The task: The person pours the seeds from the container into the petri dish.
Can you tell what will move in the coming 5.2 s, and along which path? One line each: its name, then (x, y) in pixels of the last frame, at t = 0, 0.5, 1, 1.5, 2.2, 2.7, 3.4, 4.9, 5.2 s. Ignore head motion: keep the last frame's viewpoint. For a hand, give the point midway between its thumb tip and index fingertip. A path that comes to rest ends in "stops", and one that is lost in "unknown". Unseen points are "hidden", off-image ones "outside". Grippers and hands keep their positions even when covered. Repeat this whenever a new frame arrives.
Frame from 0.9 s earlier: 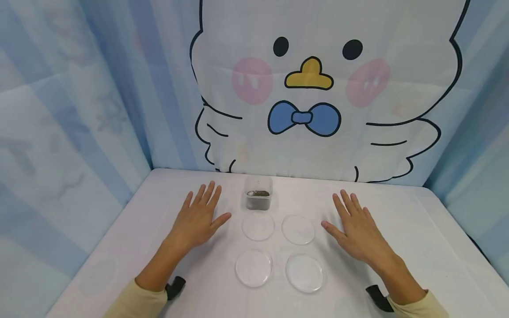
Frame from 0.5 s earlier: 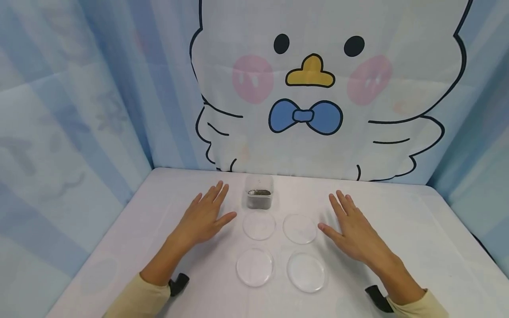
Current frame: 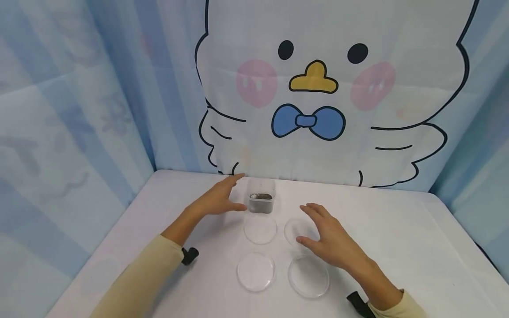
clear square plastic seed container: (261, 196) (261, 196) (260, 196) (244, 195) (235, 210) (236, 220) (241, 229) (247, 230) (247, 231)
left hand: (247, 190) (258, 188) (257, 188) (242, 192) (233, 208) (235, 217) (243, 228) (249, 234) (249, 233)
right hand: (300, 221) (261, 251) (259, 267) (261, 268) (261, 268) (263, 262) stops

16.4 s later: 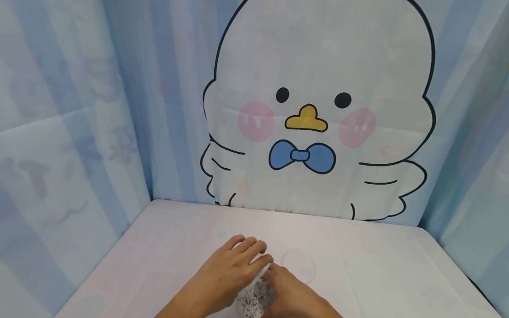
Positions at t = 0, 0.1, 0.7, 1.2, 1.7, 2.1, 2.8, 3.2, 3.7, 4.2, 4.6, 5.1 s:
clear square plastic seed container: (255, 273) (256, 274) (255, 275) (256, 275) (256, 276) (257, 277) (259, 280) (259, 279) (252, 262) (239, 240) (232, 230) (227, 234)
left hand: (257, 270) (257, 271) (257, 271) (259, 273) (259, 272) (259, 273) (263, 274) (264, 271) (251, 259) (239, 236) (228, 225) (225, 227)

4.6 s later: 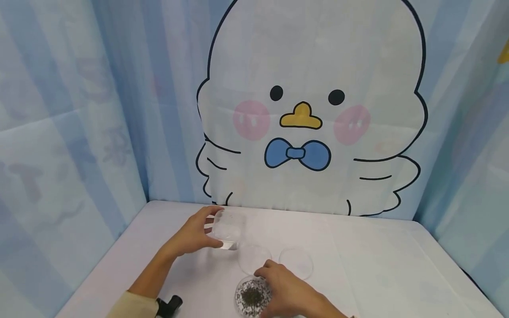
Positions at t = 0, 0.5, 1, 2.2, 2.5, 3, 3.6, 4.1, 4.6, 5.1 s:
clear round petri dish lid: (254, 259) (254, 259) (254, 259) (254, 259) (254, 259) (257, 256) (256, 250) (254, 241) (246, 241) (221, 254)
left hand: (225, 224) (222, 226) (220, 224) (258, 250) (259, 255) (257, 256) (257, 249) (258, 241) (247, 239) (229, 253)

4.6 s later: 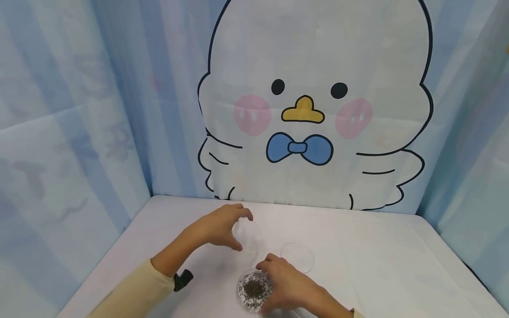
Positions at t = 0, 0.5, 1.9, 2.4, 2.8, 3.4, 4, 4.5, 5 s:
clear round petri dish lid: (247, 236) (223, 248) (224, 252) (224, 253) (225, 255) (222, 252) (233, 260) (252, 282) (255, 287)
left hand: (249, 234) (231, 248) (226, 251) (228, 245) (228, 250) (229, 250) (239, 258) (261, 282) (270, 295)
right hand: (259, 289) (259, 289) (259, 287) (258, 287) (258, 287) (259, 288) (259, 286) (282, 260) (288, 256)

